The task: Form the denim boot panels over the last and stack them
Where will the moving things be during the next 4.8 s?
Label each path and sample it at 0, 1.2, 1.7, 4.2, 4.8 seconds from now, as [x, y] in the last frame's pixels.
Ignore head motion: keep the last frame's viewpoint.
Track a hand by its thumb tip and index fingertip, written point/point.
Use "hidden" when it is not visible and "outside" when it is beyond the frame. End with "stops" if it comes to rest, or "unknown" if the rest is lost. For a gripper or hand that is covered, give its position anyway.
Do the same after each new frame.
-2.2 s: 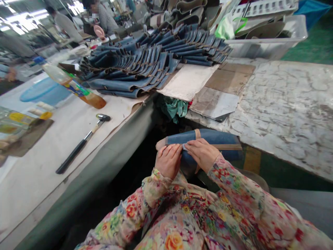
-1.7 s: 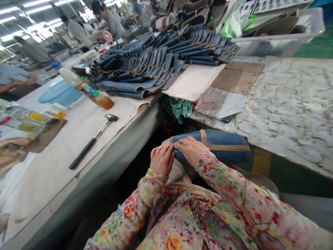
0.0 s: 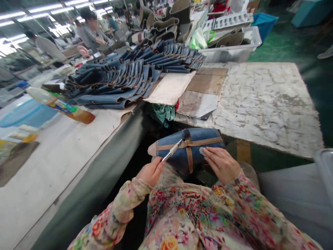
black-handled hammer: [169, 154] [84, 139] [75, 152] stops
left hand: [163, 165]/[165, 166] [86, 145]/[85, 145] [136, 151]/[138, 148] unknown
right hand: [208, 158]/[202, 150] [255, 131]/[257, 131] [218, 137]/[218, 140] unknown

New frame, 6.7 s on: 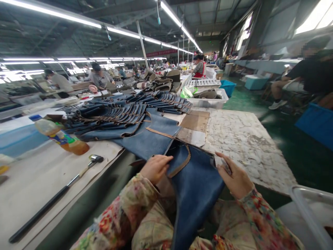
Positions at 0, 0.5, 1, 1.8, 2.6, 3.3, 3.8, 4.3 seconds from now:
blue denim boot panel: [194, 184] [202, 187] [222, 197] [212, 190] [179, 153] [195, 146] [190, 125] [169, 175]
blue denim boot panel: [152, 138] [158, 136] [153, 130] [178, 133] [182, 138] stops
left hand: [166, 167]/[172, 159] [139, 144]/[145, 138] [137, 130]/[137, 129] [187, 160]/[190, 151] [169, 144]/[170, 144] [175, 138]/[173, 137] [125, 150]/[123, 144] unknown
right hand: [218, 166]/[215, 154] [230, 172]/[227, 165] [268, 200]/[263, 194] [244, 178]/[241, 175] unknown

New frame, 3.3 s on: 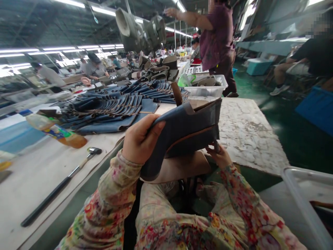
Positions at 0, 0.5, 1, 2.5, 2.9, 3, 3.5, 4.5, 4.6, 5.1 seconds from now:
blue denim boot panel: [185, 132] [183, 112] [162, 162] [174, 169] [174, 168] [174, 167] [174, 166] [177, 169] stops
left hand: [163, 124]/[163, 124] [115, 139]/[114, 134] unknown

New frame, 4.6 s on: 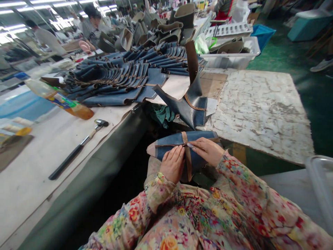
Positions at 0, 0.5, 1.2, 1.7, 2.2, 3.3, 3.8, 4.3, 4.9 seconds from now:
black-handled hammer: [80, 147] [80, 147] [80, 147] [80, 147] [80, 147] [95, 142] [128, 151] [166, 161] [172, 164]
left hand: [184, 159]/[185, 149] [186, 153]/[187, 146] [185, 153]/[186, 145] [175, 154]/[176, 145] [157, 155]/[158, 147] [95, 151]/[93, 156] unknown
right hand: [193, 148]/[188, 145] [193, 148]/[188, 145] [191, 144]/[187, 140] [181, 149]/[176, 146] [161, 150]/[158, 148] [204, 155]/[199, 148] [205, 158]/[201, 149] [206, 159]/[201, 150] [209, 162]/[202, 149]

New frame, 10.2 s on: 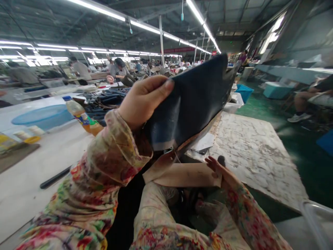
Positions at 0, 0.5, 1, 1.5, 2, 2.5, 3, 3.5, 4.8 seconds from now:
blue denim boot panel: [193, 104] [192, 126] [170, 148] [188, 174] [187, 185] [183, 174] [183, 175] [184, 174] [188, 177]
left hand: [173, 88]/[173, 94] [131, 133]/[131, 130] [139, 173]/[137, 168] [155, 188]/[156, 177] [152, 170]/[153, 163] [206, 179]/[211, 171] [208, 180]/[209, 173] [220, 181]/[219, 174] [185, 186]/[189, 176]
right hand: [216, 160]/[211, 157] [241, 121]/[242, 119] [191, 130]/[195, 127] [213, 152]/[216, 154] [221, 179]/[218, 176] [224, 190]/[220, 181] [224, 192]/[220, 182] [231, 181]/[229, 171] [198, 181]/[193, 174]

